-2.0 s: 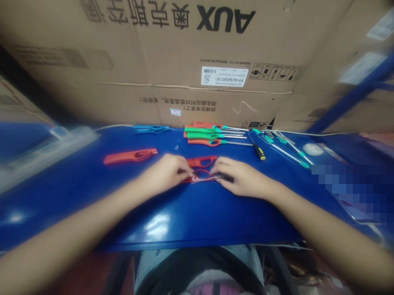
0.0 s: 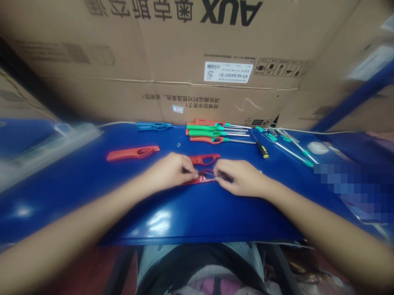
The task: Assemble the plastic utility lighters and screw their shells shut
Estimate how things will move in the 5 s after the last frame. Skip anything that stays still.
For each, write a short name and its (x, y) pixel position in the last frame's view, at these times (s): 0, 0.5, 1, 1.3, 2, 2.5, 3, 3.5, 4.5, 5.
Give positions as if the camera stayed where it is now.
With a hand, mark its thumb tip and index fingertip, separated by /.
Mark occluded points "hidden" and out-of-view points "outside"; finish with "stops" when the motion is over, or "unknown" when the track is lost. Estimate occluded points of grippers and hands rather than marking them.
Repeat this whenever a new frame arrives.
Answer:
red lighter shell half with metal tube: (203, 178) (202, 187) (201, 191) (202, 188) (201, 189) (204, 186) (205, 182) (205, 181) (207, 178) (206, 176)
left hand: (197, 176)/(200, 177) (199, 186)/(198, 183) (199, 190)/(198, 187) (199, 187)/(213, 184) (199, 184)/(211, 184) (198, 185)/(207, 177) (199, 181)/(205, 175) (204, 184)/(206, 179) (206, 177)/(208, 169) (199, 181)/(207, 172)
right hand: (220, 178)/(219, 179) (219, 182)/(218, 183) (219, 183)/(218, 185) (220, 183)/(218, 183) (220, 184)/(218, 184) (219, 183)/(221, 183) (219, 180)/(220, 181) (218, 180)/(220, 181) (221, 178)/(223, 179) (237, 150)/(236, 152)

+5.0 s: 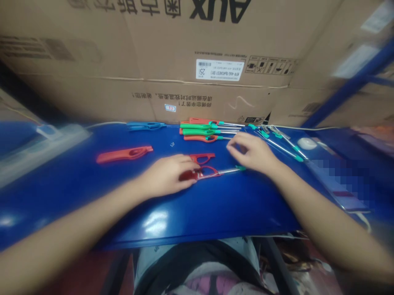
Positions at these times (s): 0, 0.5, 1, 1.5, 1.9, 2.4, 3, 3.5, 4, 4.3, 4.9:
small green plastic trigger: hidden hidden (234, 141) (207, 170) (206, 173) (205, 173) (206, 174) (207, 174) (207, 174) stops
left hand: (193, 180)/(201, 171) (192, 180)/(201, 170) (193, 178)/(199, 172) (194, 178)/(201, 171) (195, 180)/(202, 173) (195, 180)/(201, 175) (196, 179)/(208, 170) (201, 179)/(203, 176) (198, 179)/(205, 174) (198, 178)/(203, 176) (197, 180)/(201, 179)
right hand: (230, 148)/(229, 150) (266, 136)/(268, 135) (238, 143)/(240, 145) (216, 171)/(216, 172) (214, 174)/(215, 176) (212, 176)/(214, 177) (214, 176)/(216, 178) (215, 176)/(216, 181) (212, 175)/(214, 177) (221, 153)/(223, 156) (270, 137)/(270, 132)

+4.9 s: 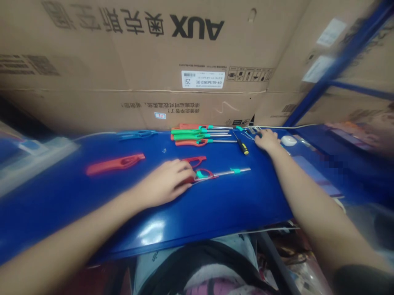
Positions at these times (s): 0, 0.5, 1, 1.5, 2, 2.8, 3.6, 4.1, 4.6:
clear plastic fuel tank: hidden hidden (257, 127) (220, 130) (187, 168) (186, 167) (187, 164) (188, 167) (185, 168)
left hand: (190, 183)/(194, 182) (190, 182)/(198, 182) (187, 183)/(200, 182) (190, 183)/(200, 183) (198, 174)/(197, 170) (193, 167)/(191, 166) (196, 168)/(193, 170) (195, 169)/(191, 173) (191, 175)/(188, 174)
right hand: (255, 137)/(256, 133) (259, 137)/(256, 135) (263, 129)/(260, 128) (225, 132)/(220, 130) (198, 177)/(199, 174) (206, 182)/(200, 182) (207, 180)/(200, 179) (208, 179)/(204, 179) (206, 175)/(209, 170)

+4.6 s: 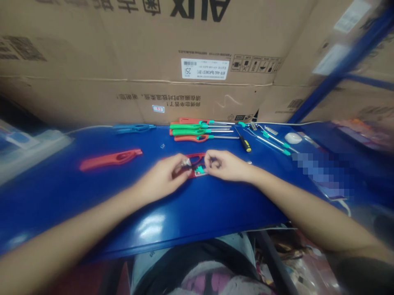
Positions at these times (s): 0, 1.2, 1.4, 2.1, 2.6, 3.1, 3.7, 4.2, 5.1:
clear plastic fuel tank: (183, 166) (186, 172) (185, 172) (187, 172) stops
left hand: (190, 173)/(187, 171) (191, 178)/(196, 173) (191, 178)/(195, 173) (191, 178)/(196, 173) (192, 178)/(195, 175) (191, 179)/(196, 174) (192, 178)/(196, 166) (194, 176)/(195, 176) (196, 177)/(198, 174)
right hand: (205, 173)/(210, 168) (207, 175)/(203, 174) (205, 178)/(202, 175) (207, 177)/(213, 174) (208, 172)/(208, 171) (211, 171)/(208, 173) (207, 169)/(207, 171) (200, 173)/(202, 175) (200, 174)/(200, 176)

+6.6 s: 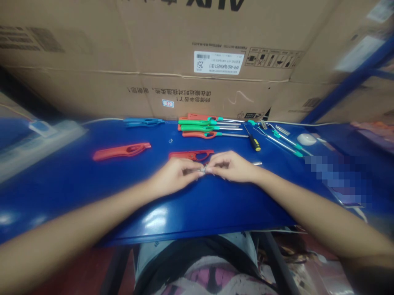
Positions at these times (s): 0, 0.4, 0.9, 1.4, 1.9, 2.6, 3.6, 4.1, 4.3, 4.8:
left hand: (204, 174)/(208, 173) (205, 172)/(206, 169) (204, 167)/(200, 174) (205, 165)/(201, 173) (204, 164)/(202, 169) (205, 166)/(204, 170) (205, 168)/(204, 171) (203, 168)/(204, 171) (204, 168)/(203, 171) (197, 172)/(193, 173)
right hand: (207, 172)/(207, 175) (205, 168)/(207, 171) (205, 164)/(208, 166) (205, 162)/(208, 164) (207, 160)/(210, 163) (205, 159)/(210, 163) (206, 164)/(208, 165) (205, 163)/(208, 165) (205, 162)/(207, 165) (208, 157)/(208, 160)

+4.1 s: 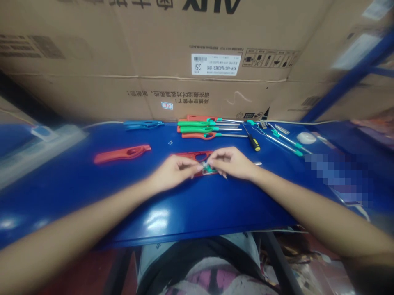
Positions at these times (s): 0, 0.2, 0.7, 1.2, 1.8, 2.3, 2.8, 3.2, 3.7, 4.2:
clear plastic fuel tank: (200, 166) (200, 165) (195, 172) (194, 172) (194, 171) (193, 172) (191, 174) hidden hidden hidden
left hand: (203, 169)/(203, 172) (203, 169)/(203, 172) (197, 173)/(193, 174) (195, 175)/(197, 173) (191, 176)/(192, 175) (185, 179)/(193, 174) (187, 179)/(198, 173) (196, 177)/(206, 175) stops
right hand: (205, 164)/(208, 166) (205, 163)/(207, 166) (208, 158)/(207, 161) (208, 158)/(208, 162) (207, 159)/(208, 162) (209, 165)/(210, 165) (212, 174)/(212, 172) (212, 174)/(212, 173) (215, 172)/(212, 174) (219, 170)/(213, 171)

